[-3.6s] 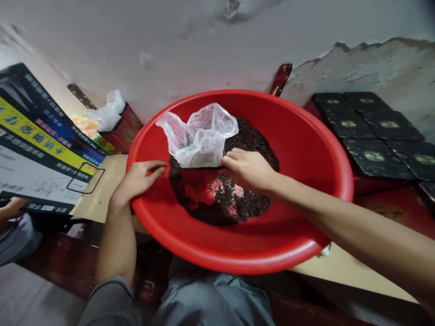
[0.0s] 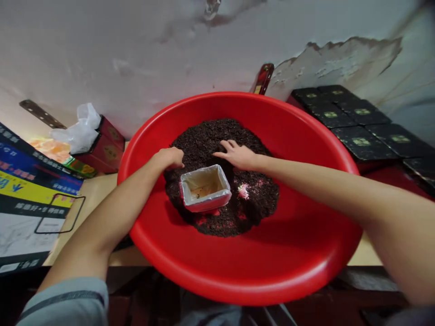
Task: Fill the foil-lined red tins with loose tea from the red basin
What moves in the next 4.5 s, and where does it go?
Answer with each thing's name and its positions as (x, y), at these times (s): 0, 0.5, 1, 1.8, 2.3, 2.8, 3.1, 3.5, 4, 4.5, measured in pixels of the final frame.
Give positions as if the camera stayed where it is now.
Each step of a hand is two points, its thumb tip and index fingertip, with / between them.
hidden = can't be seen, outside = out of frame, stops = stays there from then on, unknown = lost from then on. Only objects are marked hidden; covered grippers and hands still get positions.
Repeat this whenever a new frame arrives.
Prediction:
left hand: (182, 168)/(177, 168) (200, 156)/(196, 159) (197, 180)/(196, 169) (188, 138)/(180, 148) (180, 147)/(176, 151) (182, 148)/(180, 150) (186, 148)/(183, 151) (189, 154)/(186, 153) (186, 155)/(184, 155) (189, 153)/(185, 155)
right hand: (233, 168)/(213, 153) (216, 161)/(209, 157) (218, 159)/(208, 155) (217, 154)/(208, 151) (197, 170)/(189, 161) (191, 167)/(187, 167) (239, 171)/(218, 149) (239, 169)/(221, 167) (231, 158)/(224, 161) (210, 164)/(199, 154)

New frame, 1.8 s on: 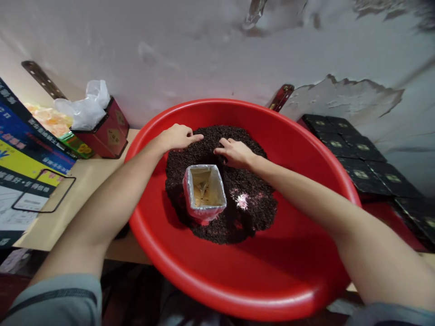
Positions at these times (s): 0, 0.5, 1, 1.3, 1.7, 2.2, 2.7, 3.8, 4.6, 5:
red tea tin with plastic liner: (205, 193) (205, 193) (205, 193) (205, 193) (205, 193) (205, 193) (205, 193) (205, 192) (198, 189) (195, 191)
left hand: (202, 137)/(190, 146) (190, 144)/(184, 148) (192, 146)/(187, 148) (196, 147)/(191, 149) (199, 153)/(194, 151) (195, 154)/(190, 154) (199, 152)/(191, 153) (205, 172)/(214, 171) (192, 180)/(184, 183) (199, 183)/(184, 180)
right hand: (225, 159)/(215, 153) (208, 171)/(200, 160) (205, 167)/(199, 166) (243, 179)/(226, 154) (242, 177)/(224, 172) (236, 165)/(227, 167) (223, 167)/(213, 155) (219, 152)/(222, 152) (225, 156)/(218, 131) (218, 157)/(212, 133)

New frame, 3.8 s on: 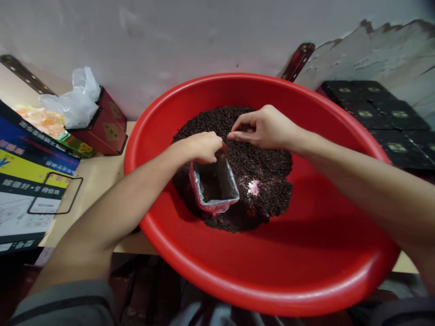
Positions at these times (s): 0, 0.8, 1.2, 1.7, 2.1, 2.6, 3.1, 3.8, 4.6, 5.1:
red tea tin with plastic liner: (213, 183) (205, 180) (205, 183) (206, 185) (205, 187) (204, 187) (205, 185) (206, 183) (211, 187) (211, 187)
left hand: (212, 161)/(221, 159) (198, 171)/(191, 176) (206, 175)/(190, 172) (203, 173)/(190, 170) (202, 175)/(191, 169) (207, 174)/(198, 170) unknown
right hand: (226, 138)/(229, 137) (232, 142)/(222, 114) (224, 143)/(215, 118) (221, 144)/(213, 118) (220, 145)/(212, 119) (230, 152)/(217, 139) (232, 168)/(214, 154) (227, 155)/(217, 151) (213, 150)/(201, 138) (218, 146)/(209, 146)

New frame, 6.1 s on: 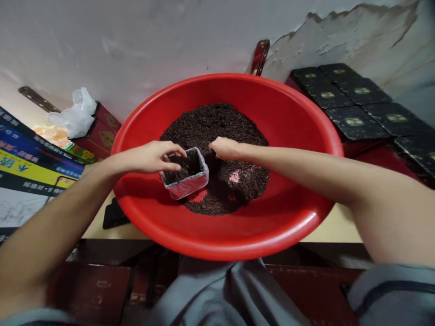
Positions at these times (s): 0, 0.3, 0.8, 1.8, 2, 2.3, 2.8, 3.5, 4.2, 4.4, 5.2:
red tea tin with plastic liner: (184, 174) (184, 174) (184, 174) (184, 174) (185, 175) (175, 174) (169, 162) (176, 168) (174, 170) stops
left hand: (179, 167)/(184, 159) (174, 140)/(170, 129) (180, 157)/(178, 152) (193, 143)/(193, 146) (200, 166)/(210, 166) (177, 156)/(185, 157) (153, 154)/(157, 153) (167, 149)/(171, 151) unknown
right hand: (217, 154)/(213, 154) (184, 151)/(179, 142) unknown

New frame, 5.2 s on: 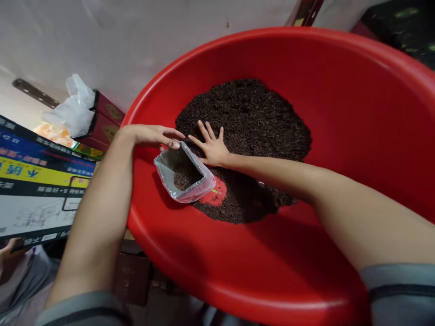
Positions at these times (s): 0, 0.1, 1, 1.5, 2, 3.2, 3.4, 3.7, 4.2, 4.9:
red tea tin with plastic liner: (184, 173) (185, 173) (183, 173) (183, 172) (186, 171) (193, 168) stops
left hand: (179, 149)/(186, 139) (180, 150)/(187, 139) (183, 150)/(188, 139) (182, 150)/(187, 138) (183, 151)/(188, 139) (185, 149)/(192, 145) (186, 150)/(193, 145) (189, 150)/(193, 145) (186, 149)/(192, 144) (183, 151)/(187, 150)
right hand: (195, 158)/(187, 135) (191, 153)/(183, 131) (189, 146)/(180, 131) (191, 141)/(182, 134) (188, 117)/(182, 106) (186, 131)/(188, 116) (250, 180)/(236, 140) (248, 205)/(231, 170) (213, 163)/(206, 156) (143, 100)/(159, 93)

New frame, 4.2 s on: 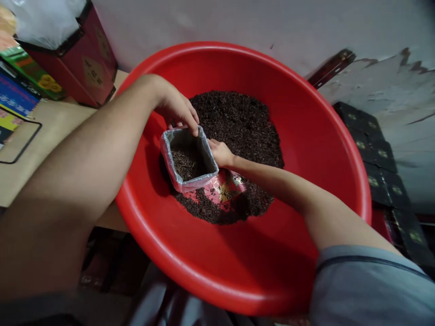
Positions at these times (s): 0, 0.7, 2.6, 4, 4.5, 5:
right hand: (203, 160)/(198, 151) (228, 58)/(226, 62) (196, 142)/(197, 128) (251, 121)/(231, 109) (193, 162)/(195, 140) (194, 131)/(190, 116)

